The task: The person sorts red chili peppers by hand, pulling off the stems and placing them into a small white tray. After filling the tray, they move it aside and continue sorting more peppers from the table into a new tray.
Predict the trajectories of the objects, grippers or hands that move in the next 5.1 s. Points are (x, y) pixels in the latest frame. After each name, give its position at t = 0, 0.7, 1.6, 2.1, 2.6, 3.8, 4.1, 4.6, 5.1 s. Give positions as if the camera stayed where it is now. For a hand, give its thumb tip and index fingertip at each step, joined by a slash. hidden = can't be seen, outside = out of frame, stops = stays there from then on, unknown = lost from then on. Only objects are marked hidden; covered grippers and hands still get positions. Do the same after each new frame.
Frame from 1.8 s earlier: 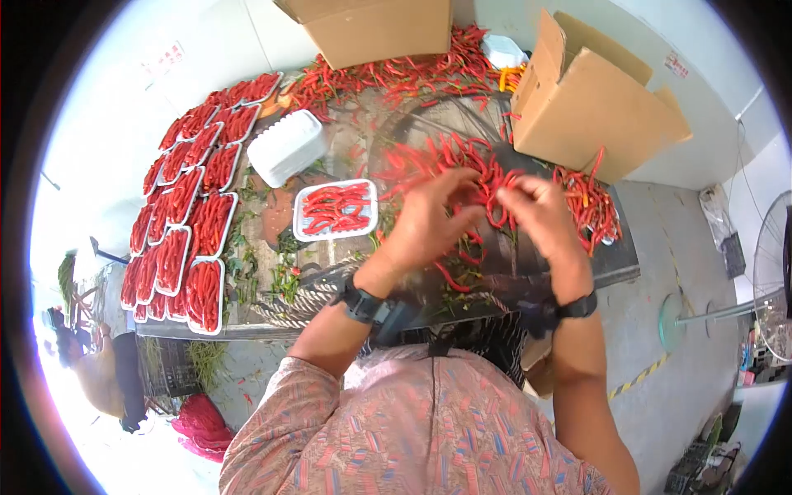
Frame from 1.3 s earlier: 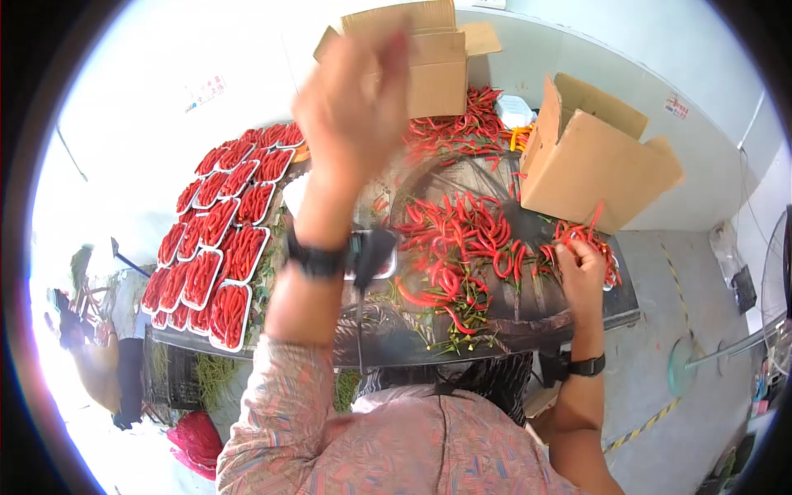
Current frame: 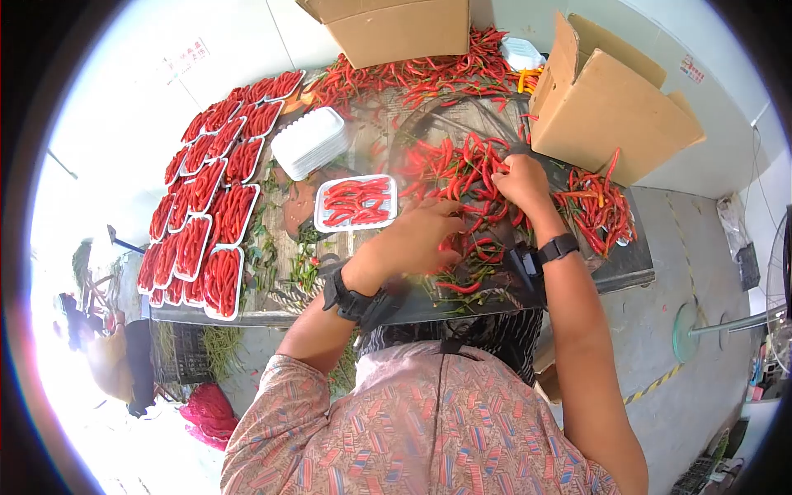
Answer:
small red chili pepper: (501, 168) (501, 205) (598, 197) (521, 228) (521, 209) hidden hidden hidden hidden
handful of red chili peppers: hidden hidden hidden hidden hidden hidden (490, 171) (475, 164) (479, 163)
left hand: (452, 255)/(461, 229) (496, 203)/(495, 190) (478, 235)/(483, 218) (429, 277)/(447, 242) (463, 229)/(476, 212) (451, 190)/(448, 189) (441, 166)/(447, 168) (448, 192)/(451, 179) (440, 191)/(444, 180)
right hand: (494, 175)/(507, 173) (500, 211)/(494, 208) (606, 184)/(595, 173) (524, 237)/(512, 231) (519, 218)/(507, 212) (487, 225)/(488, 213) (482, 178)/(479, 170) (475, 162)/(473, 163) (473, 170)/(466, 166)

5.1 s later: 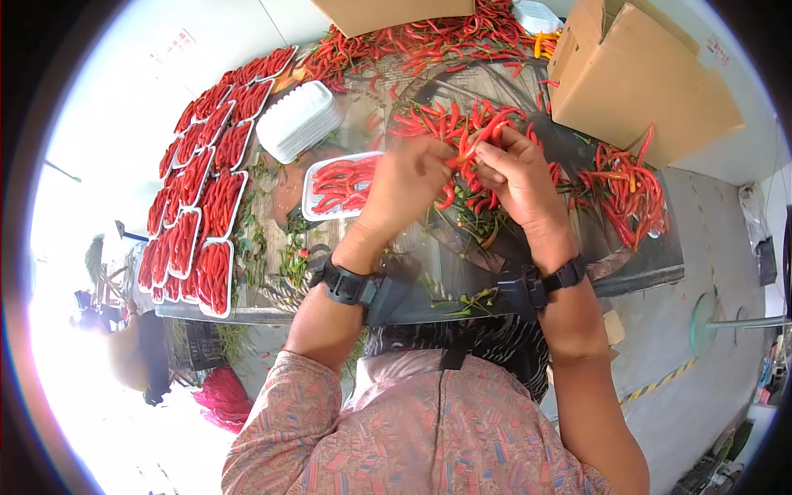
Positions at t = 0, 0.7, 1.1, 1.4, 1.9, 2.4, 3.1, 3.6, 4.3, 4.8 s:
handful of red chili peppers: (488, 136) (537, 144) (516, 135) (514, 137) (522, 132) (527, 130) (505, 135) (504, 130) (663, 170) hidden
left hand: (442, 170)/(447, 157) (467, 208)/(466, 197) (462, 190)/(457, 189) (467, 206)/(472, 201) (475, 184)/(475, 179) (471, 182)/(477, 169) (477, 150)/(482, 128) (477, 156)/(474, 148) (477, 170)/(469, 166) (447, 147)/(448, 138)
right hand: (480, 144)/(471, 140) (539, 115)/(530, 129) (499, 135)/(491, 143) (496, 139)/(485, 143) (503, 130)/(502, 137) (509, 126)/(506, 132) (486, 141)/(480, 136) (505, 134)/(491, 129) (653, 171)/(661, 178) (513, 131)/(501, 149)

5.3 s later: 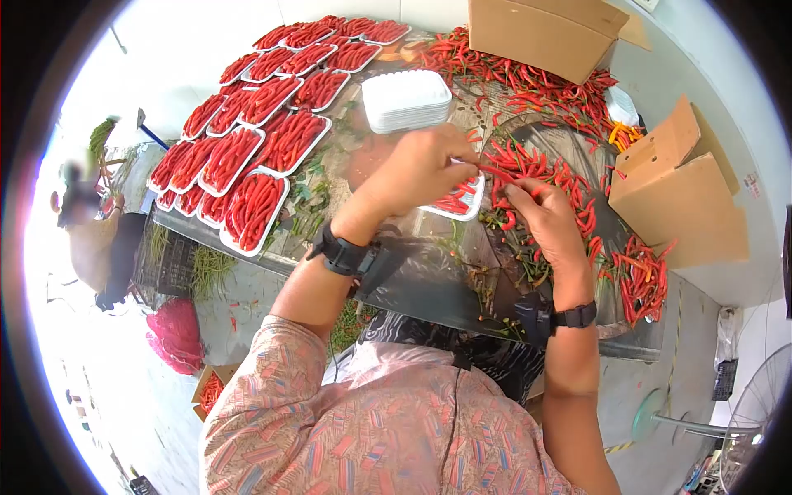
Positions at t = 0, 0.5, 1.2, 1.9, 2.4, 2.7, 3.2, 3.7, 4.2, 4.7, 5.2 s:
slender red chili pepper: (497, 173) (459, 171) (460, 176) hidden hidden hidden hidden hidden hidden hidden hidden
plump red chili pepper: hidden hidden hidden hidden hidden hidden hidden hidden (508, 186) (504, 163) (482, 171)
left hand: (473, 172)/(476, 163) (432, 168)/(432, 163) (436, 171)/(440, 162) (476, 185)/(474, 176) (423, 158)/(427, 153) (415, 164)/(419, 159) (414, 165)/(418, 159) (418, 166)/(418, 160) (423, 160)/(422, 155) (451, 165)/(450, 164) (462, 189)/(469, 178)
right hand: (509, 185)/(500, 193) (469, 178)/(475, 177) (475, 188)/(484, 179) (499, 162)/(471, 145) (506, 166)/(500, 160) (493, 178)/(495, 173) (502, 180)/(503, 173) (506, 193)/(516, 188) (503, 207)/(511, 197) (502, 171)/(500, 166) (481, 178)/(481, 168)

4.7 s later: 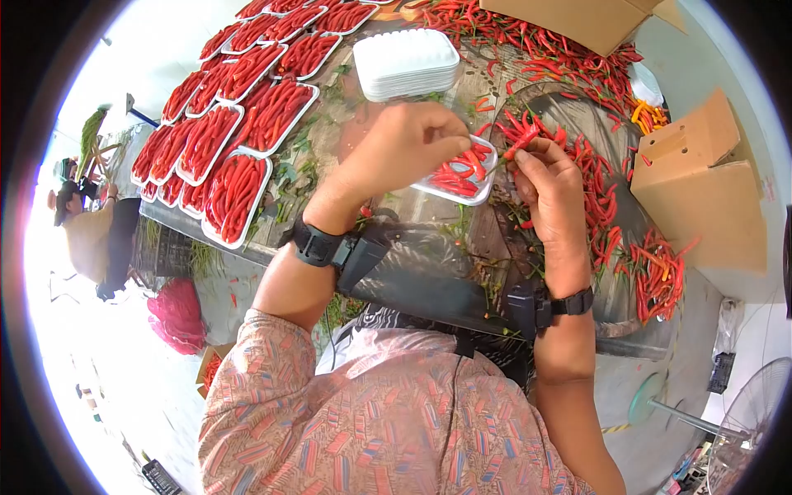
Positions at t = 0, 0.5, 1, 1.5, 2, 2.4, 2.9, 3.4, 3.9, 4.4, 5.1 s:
plump red chili pepper: (522, 141) (495, 150) (472, 158) (455, 151) hidden hidden hidden hidden hidden hidden hidden
red chili pepper: hidden hidden hidden hidden hidden (510, 164) (476, 162) (470, 161) (468, 161) hidden hidden
left hand: (458, 141)/(457, 141) (471, 170)/(480, 156) (432, 118)/(417, 122) (401, 121)/(392, 112) (412, 130)/(404, 124) (414, 129)/(405, 128) (454, 139)/(456, 124) (459, 154)/(453, 151) (416, 105)/(416, 87) (426, 137)/(426, 129) (417, 135)/(422, 128)
right hand: (520, 151)/(517, 144) (495, 160)/(495, 147) (484, 166)/(487, 158) (467, 156)/(470, 144) (533, 155)/(532, 148) (513, 168)/(520, 167) (489, 166)/(489, 157) (478, 173)/(480, 162) (474, 174)/(477, 163) (497, 163)/(505, 145) (529, 162)/(536, 146)

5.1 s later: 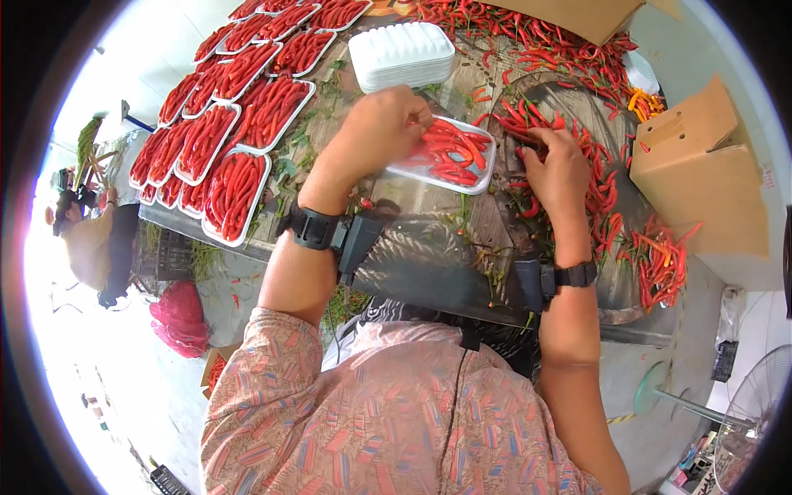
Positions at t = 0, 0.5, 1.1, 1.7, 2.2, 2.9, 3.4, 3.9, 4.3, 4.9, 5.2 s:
withered brownish chili pepper: hidden hidden (543, 139) (512, 134) (505, 150) (733, 228) (737, 239) (687, 261) hidden hidden hidden
long red chili pepper: hidden hidden hidden hidden hidden hidden hidden hidden (586, 187) (598, 147) (516, 108)
left hand: (416, 126)/(420, 120) (428, 132)/(427, 124) (467, 140)/(472, 131) (475, 152)/(478, 149) (434, 100)/(433, 102) (413, 84)/(409, 86) (408, 81)/(404, 82) (407, 82)/(402, 82) (407, 85)/(403, 82) (406, 85)/(397, 76) (463, 129)/(464, 119)
right hand: (528, 150)/(534, 135) (533, 163)/(534, 147) (552, 140)/(546, 133) (504, 139)/(504, 132) (504, 159)/(517, 152) (730, 227)/(731, 216) (735, 236)/(736, 230) (685, 257)/(686, 255) (589, 195)/(596, 193) (594, 171)/(596, 163) (507, 134)/(509, 127)

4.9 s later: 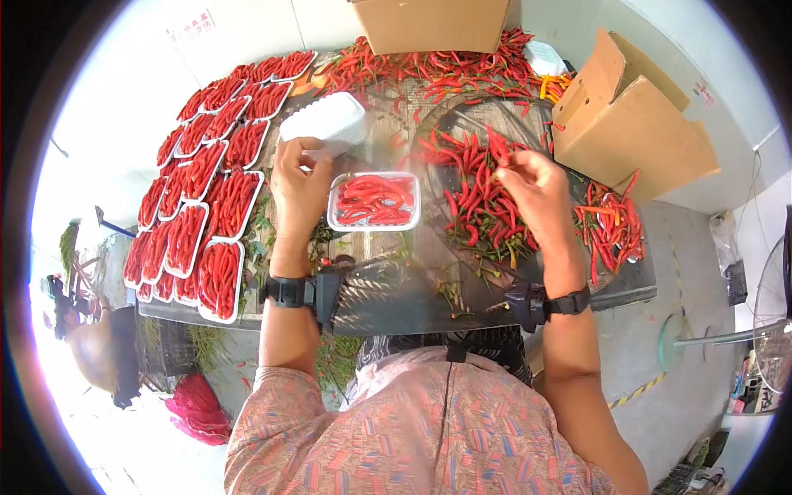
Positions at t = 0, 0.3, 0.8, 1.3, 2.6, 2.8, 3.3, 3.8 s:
long red chili pepper: (497, 148) (413, 147) (393, 152) (375, 136) (379, 194) hidden hidden hidden
red chili pepper: hidden hidden hidden hidden hidden hidden (443, 154) (378, 180)
left hand: (328, 157)/(320, 151) (377, 179)/(376, 171) (380, 185)/(380, 177) (364, 160)/(358, 166) (355, 194)/(356, 188) (352, 194)/(352, 188) (350, 186)/(350, 179) (352, 175)/(349, 161)
right hand: (500, 170)/(502, 163) (412, 171)/(414, 164) (394, 171)/(393, 164) (381, 160)/(385, 152) (393, 197)/(395, 189) (412, 174)/(414, 165) (451, 153)/(452, 148) (388, 180)/(387, 169)

